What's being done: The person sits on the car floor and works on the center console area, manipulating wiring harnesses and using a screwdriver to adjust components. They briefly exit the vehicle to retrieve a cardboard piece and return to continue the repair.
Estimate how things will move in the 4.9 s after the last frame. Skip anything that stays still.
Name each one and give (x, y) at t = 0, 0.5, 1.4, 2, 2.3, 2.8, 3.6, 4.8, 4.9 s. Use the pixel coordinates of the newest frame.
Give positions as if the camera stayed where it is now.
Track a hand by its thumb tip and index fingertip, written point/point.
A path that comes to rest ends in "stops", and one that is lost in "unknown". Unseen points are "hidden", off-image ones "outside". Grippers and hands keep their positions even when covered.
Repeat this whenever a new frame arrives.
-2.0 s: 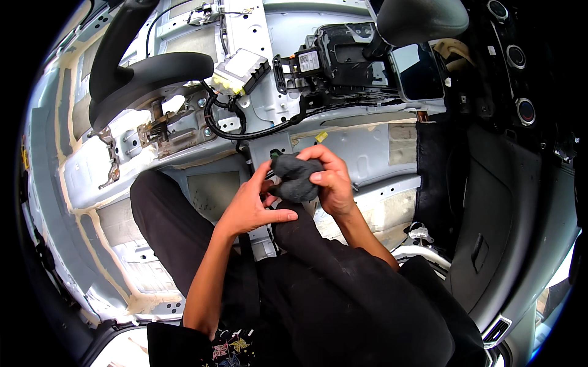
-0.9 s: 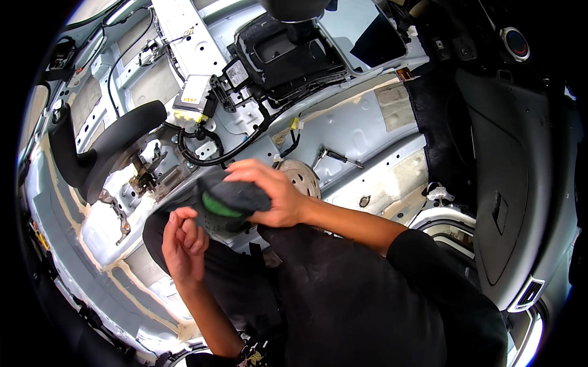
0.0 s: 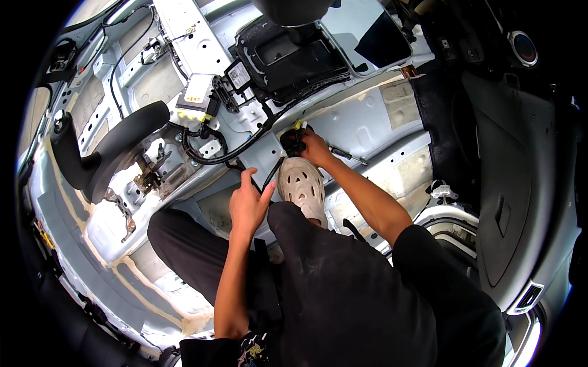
dark gray and green cloth: (293, 141) (299, 142) (304, 143) (301, 143) (299, 143) (311, 131) (279, 119) stops
thin black cable with yellow connector: (275, 169) (282, 176) (287, 183) (296, 190) (301, 190) (283, 186) (268, 192) (265, 182) (265, 182)
thick black looped wiring harness: (234, 153) (234, 153) (234, 153) (234, 153) (234, 153) (234, 153) (234, 153) (240, 143) (241, 144)
left hand: (273, 184)/(261, 182) (281, 192)/(266, 203) (278, 210)/(271, 211) (281, 218)/(273, 217) (283, 213)/(276, 218) (271, 223)/(260, 229) (268, 224)/(255, 234) (252, 144)/(236, 147) (251, 147)/(237, 149)
right hand: (295, 152)/(292, 139) (300, 161)/(296, 149) (302, 159)/(299, 146) (301, 157)/(297, 146) (300, 158)/(298, 146) (306, 143)/(311, 123) (260, 143)/(274, 103) (263, 139)/(275, 115) (262, 139)/(274, 121)

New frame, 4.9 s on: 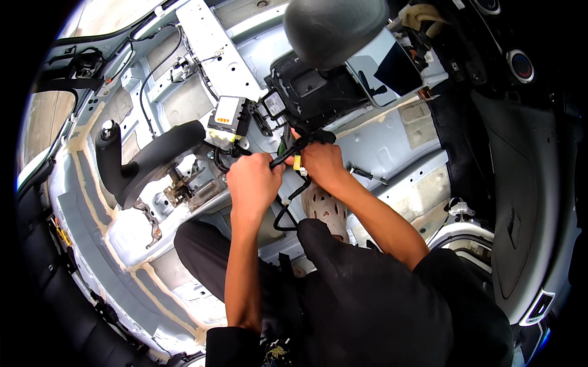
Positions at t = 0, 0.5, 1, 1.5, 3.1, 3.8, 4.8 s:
dark gray and green cloth: (304, 139) (303, 139) (307, 151) (296, 139) (286, 190) (278, 204) (272, 211)
thick black looped wiring harness: (273, 163) (273, 166) (273, 169) (267, 165) (244, 191) stops
left hand: (281, 167)/(268, 168) (286, 168)/(273, 169) (281, 172)/(273, 166) (278, 167)/(271, 162) (292, 233)/(282, 213) (277, 239)/(272, 233) (263, 244)/(260, 243)
right hand: (290, 159)/(302, 142) (294, 165)/(310, 162) (299, 164)/(321, 138) (288, 157)/(300, 131) (322, 206)/(284, 211) (308, 222)/(281, 224) (304, 228)/(280, 235)

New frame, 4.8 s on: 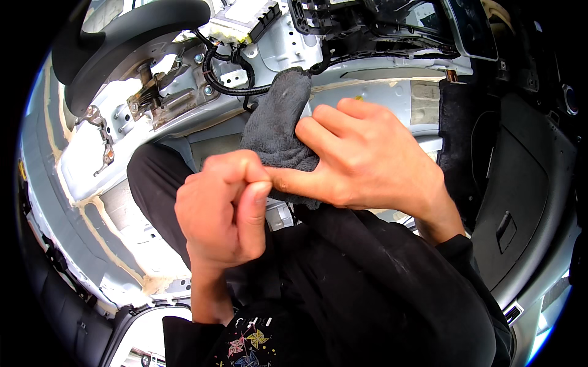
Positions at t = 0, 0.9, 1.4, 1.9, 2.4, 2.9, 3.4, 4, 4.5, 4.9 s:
dark gray and green cloth: (278, 131) (307, 143) (256, 88) (262, 82) (280, 107) (240, 146) stops
left hand: (260, 176)/(258, 173) (175, 270)/(186, 283) (268, 306)/(262, 303) (264, 292)/(260, 288) (202, 267)/(199, 273) (180, 246)/(181, 253) (327, 143)/(322, 117) unknown
right hand: (316, 166)/(281, 169) (337, 167)/(308, 154) (269, 108)/(248, 72) (266, 105)/(262, 86) (289, 140)/(273, 103) (261, 174)/(237, 153) (301, 69)/(243, 74) (294, 115)/(303, 133) (375, 176)/(369, 190) (431, 304)/(424, 309)

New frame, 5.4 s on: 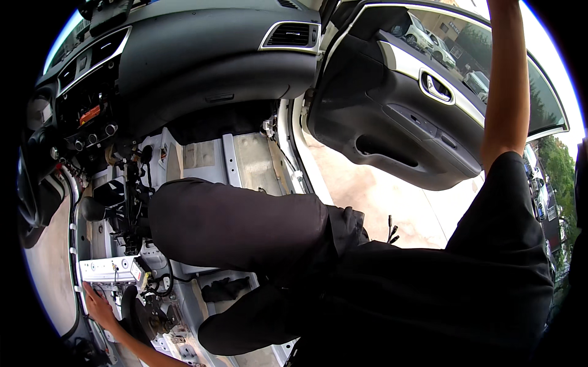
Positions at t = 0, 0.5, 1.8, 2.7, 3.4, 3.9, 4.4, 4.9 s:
left hand: (83, 283)/(99, 298) (94, 289)/(88, 285) (148, 252)/(130, 240) unknown

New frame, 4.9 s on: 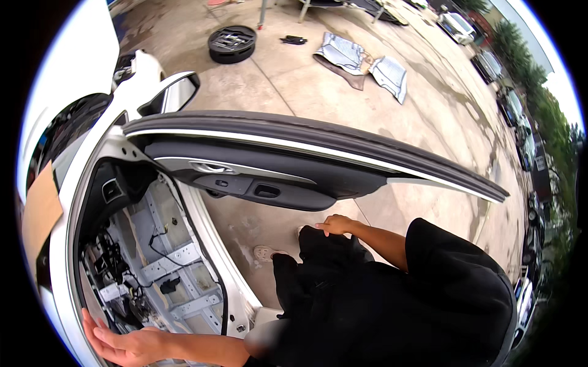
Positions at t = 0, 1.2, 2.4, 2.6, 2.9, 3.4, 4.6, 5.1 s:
white front passenger car door: (271, 174) (317, 197) (200, 169) stops
left hand: (98, 335)/(87, 321) (459, 289)/(455, 268) (269, 117)/(269, 121) (255, 110)/(256, 114) (194, 91)/(196, 96) (170, 67)/(171, 70) (237, 37)/(237, 39) (268, 35)/(268, 37)
right hand: (315, 225)/(327, 235) (389, 149)/(387, 151) (273, 42)/(271, 43) (313, 60)/(312, 62) (277, 49)/(278, 52) (154, 17)/(153, 20) (156, 59)/(155, 61) (183, 81)/(184, 85)

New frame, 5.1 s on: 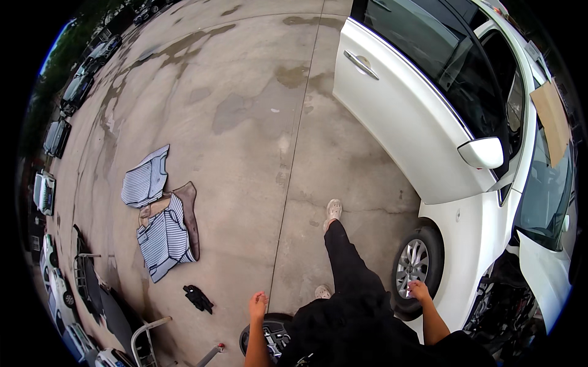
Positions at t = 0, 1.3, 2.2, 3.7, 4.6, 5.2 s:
white front passenger car door: (423, 96) (400, 97) (397, 142) stops
left hand: (263, 296)/(264, 294) (305, 44)/(305, 46) (380, 40)/(378, 44) (487, 50)/(488, 48) (487, 49)/(487, 48) (475, 54)/(478, 54)
right hand: (409, 287)/(407, 285) (352, 87)/(364, 90) (328, 60)/(329, 65) (444, 103)/(453, 111) (441, 101)/(450, 111) (444, 104)/(448, 112)

